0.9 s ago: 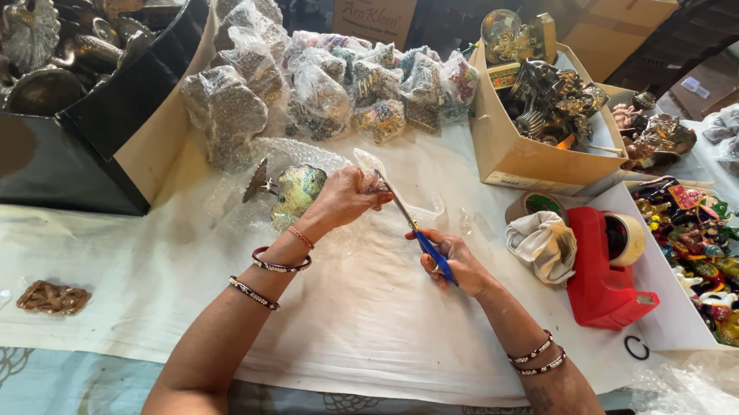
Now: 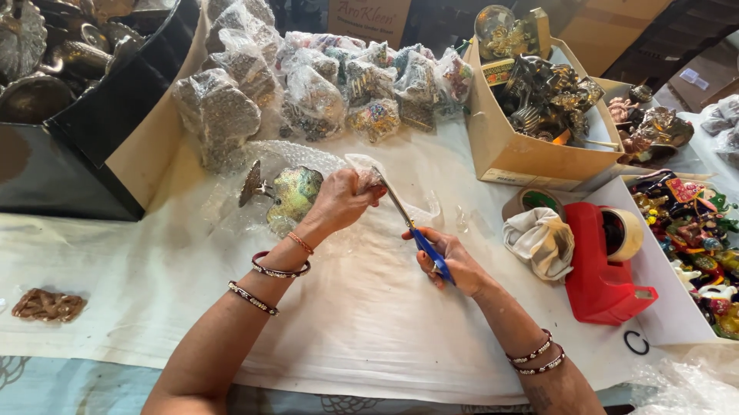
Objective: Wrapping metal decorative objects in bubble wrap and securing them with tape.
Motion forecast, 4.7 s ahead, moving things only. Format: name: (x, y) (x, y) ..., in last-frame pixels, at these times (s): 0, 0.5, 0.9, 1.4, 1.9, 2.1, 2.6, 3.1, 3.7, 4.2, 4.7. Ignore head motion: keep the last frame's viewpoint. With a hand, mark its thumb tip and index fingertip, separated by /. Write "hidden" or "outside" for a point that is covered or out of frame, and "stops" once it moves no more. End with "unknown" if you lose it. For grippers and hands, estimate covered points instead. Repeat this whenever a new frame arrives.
small clear plastic wrap piece: (385, 188) (385, 185) (383, 186) (386, 198) (383, 200) (382, 202) (383, 207) (386, 212) (391, 222) (389, 221) (386, 216)
left hand: (384, 189)/(373, 199) (372, 178)/(358, 185) (367, 165)/(366, 178) (385, 195)/(371, 208) (383, 189)/(369, 203) (382, 190)/(389, 166) (381, 193)/(371, 209) (384, 203)/(371, 212) (385, 210)/(382, 217) (379, 202)/(371, 204) (374, 192)/(380, 192)
right hand: (423, 262)/(405, 237) (432, 255)/(413, 232) (432, 261)/(408, 237) (429, 261)/(405, 239) (416, 262)/(404, 239) (422, 266)/(405, 240) (439, 271)/(405, 244) (438, 268)/(403, 244) (417, 261)/(401, 242) (421, 265)/(405, 242) (420, 264)/(425, 230)

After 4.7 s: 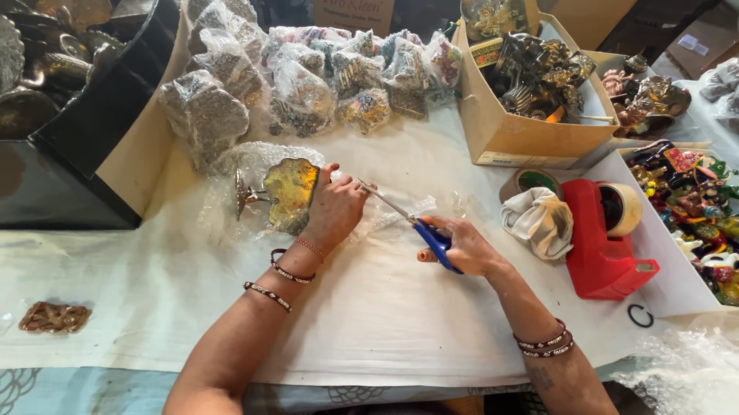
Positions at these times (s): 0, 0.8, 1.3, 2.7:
blue-handled scissors: (418, 225) (419, 223) (412, 223) (477, 196)
small clear plastic wrap piece: (379, 212) (387, 219) (382, 229) (399, 217)
left hand: (365, 189)/(371, 189) (379, 192)/(378, 193) (389, 214)/(385, 217) (398, 218)/(397, 193)
right hand: (415, 259)/(419, 224) (431, 254)/(407, 227) (422, 253)/(399, 233) (425, 225)/(419, 202)

